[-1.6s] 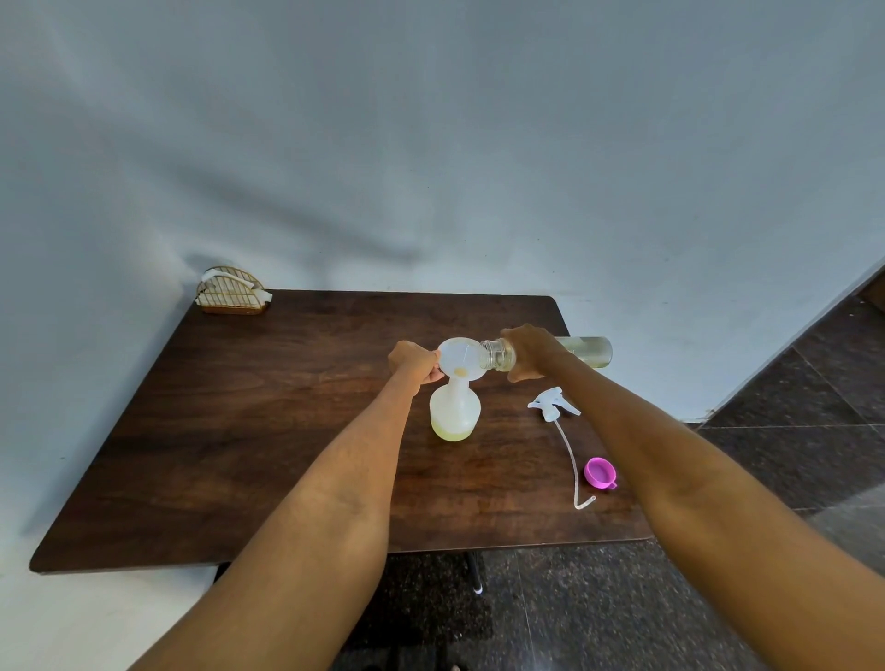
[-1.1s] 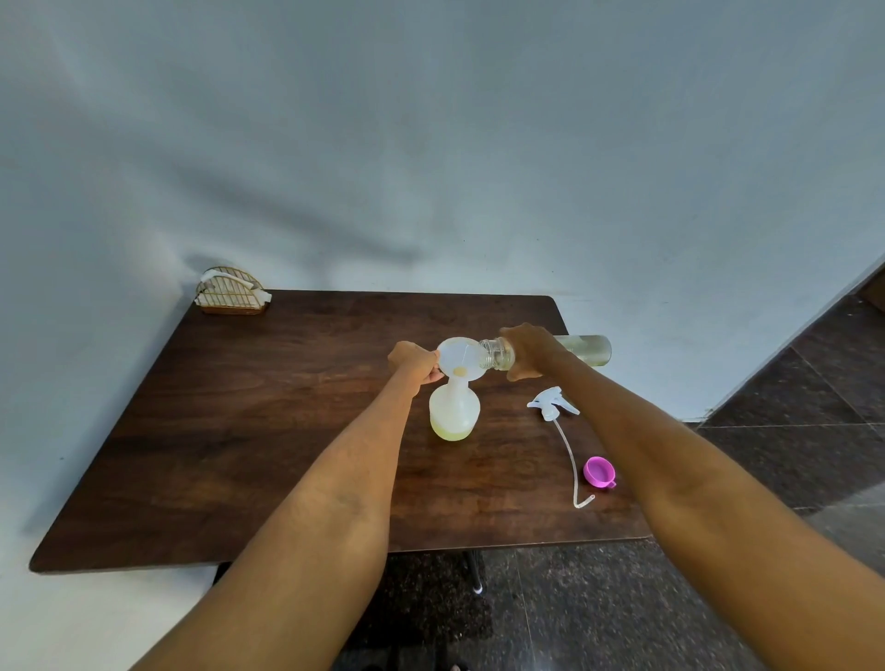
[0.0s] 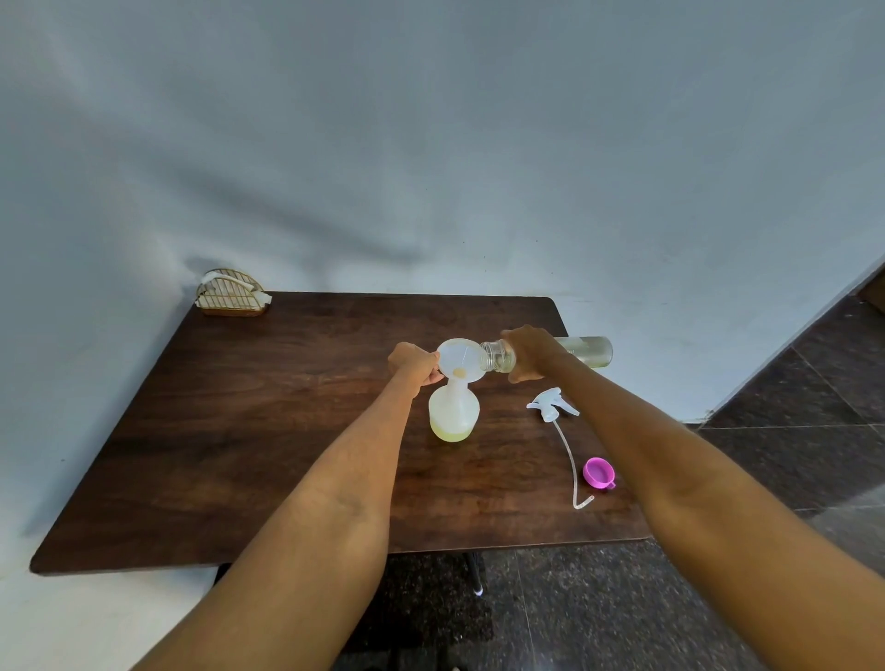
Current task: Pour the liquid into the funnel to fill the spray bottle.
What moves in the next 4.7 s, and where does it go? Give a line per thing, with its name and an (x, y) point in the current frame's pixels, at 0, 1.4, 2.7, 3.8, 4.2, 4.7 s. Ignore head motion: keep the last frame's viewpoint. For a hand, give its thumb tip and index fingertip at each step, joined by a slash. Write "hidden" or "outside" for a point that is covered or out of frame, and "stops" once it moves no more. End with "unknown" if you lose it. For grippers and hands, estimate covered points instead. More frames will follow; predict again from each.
clear plastic bottle: (548, 354) (548, 354) (547, 355) (537, 370) stops
right hand: (510, 377)/(508, 349) (510, 380)/(507, 351) (508, 379)/(506, 352) (502, 371)/(506, 355) (498, 360)/(500, 351) (501, 376)/(503, 356)

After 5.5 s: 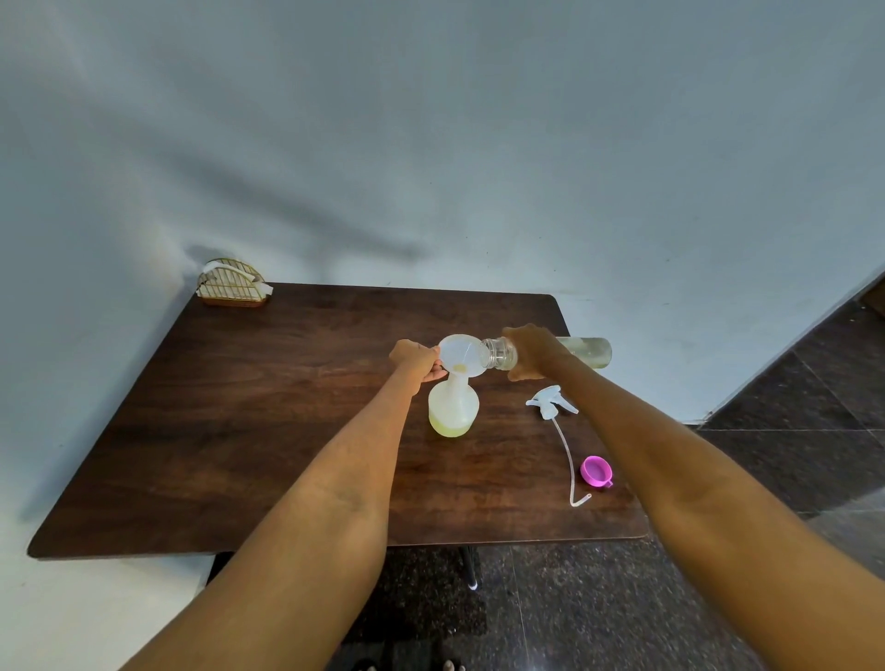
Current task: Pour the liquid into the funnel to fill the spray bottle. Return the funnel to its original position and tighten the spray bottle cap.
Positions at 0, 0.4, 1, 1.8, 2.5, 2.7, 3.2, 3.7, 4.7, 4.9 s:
clear plastic bottle: (548, 353) (549, 349) (548, 345) (535, 361) (525, 391) (520, 411) (428, 444) (344, 407) stops
left hand: (438, 351)/(433, 353) (437, 351)/(434, 354) (437, 349)/(433, 354) (439, 350)/(434, 353) (428, 336)/(427, 354) (410, 364)/(411, 381) (378, 473)/(374, 452) (363, 422)/(342, 394) (376, 459)/(337, 448) (372, 467)/(337, 455)
right hand: (508, 376)/(507, 347) (509, 372)/(509, 344) (508, 366)/(506, 338) (497, 373)/(505, 352) (502, 374)/(509, 367) (498, 393)/(506, 387) (402, 447)/(420, 428) (340, 419)/(352, 387) (576, 469)/(584, 446) (585, 474)/(581, 457)

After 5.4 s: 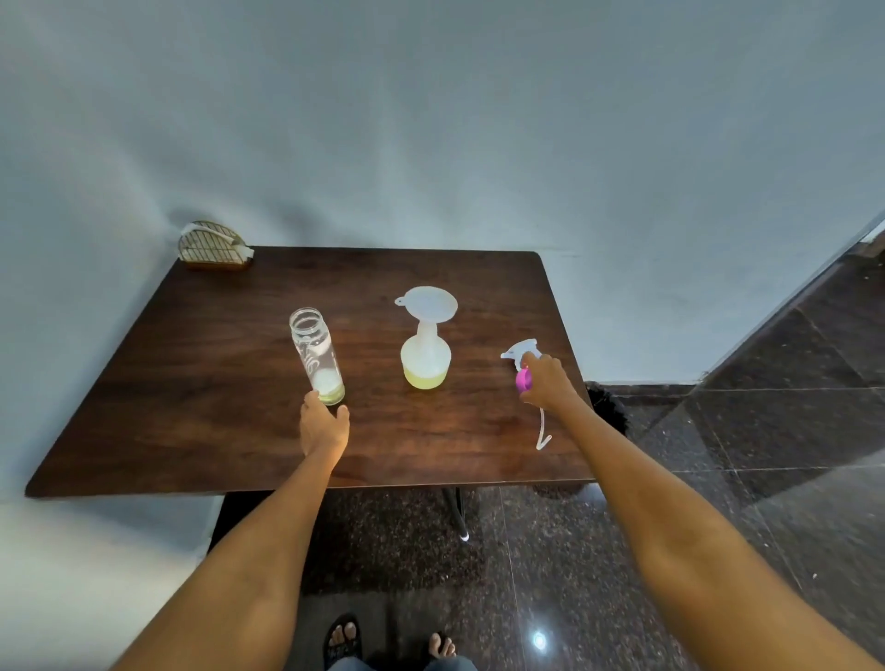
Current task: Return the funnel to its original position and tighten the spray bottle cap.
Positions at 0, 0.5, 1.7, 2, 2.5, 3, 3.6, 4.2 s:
clear plastic bottle: (318, 358) (318, 358) (318, 349) (317, 347) (313, 346) (314, 346) (286, 254) (272, 215)
pink bottle cap: (524, 378) (311, 323) (293, 302) (292, 301) (295, 305) (294, 308) (275, 215) (261, 182)
left hand: (340, 408)/(314, 395) (316, 377)/(279, 348) (330, 343)/(314, 324) (329, 343)/(315, 323) (330, 346)/(314, 329) (327, 344)/(314, 331) (305, 273)/(287, 253) (287, 242)/(270, 218)
right hand: (524, 392)/(525, 365) (312, 336)/(324, 314) (275, 277)/(296, 281) (273, 271)/(299, 265) (315, 326)/(295, 299) (310, 326)/(295, 300) (293, 242)/(278, 217) (287, 205)/(269, 190)

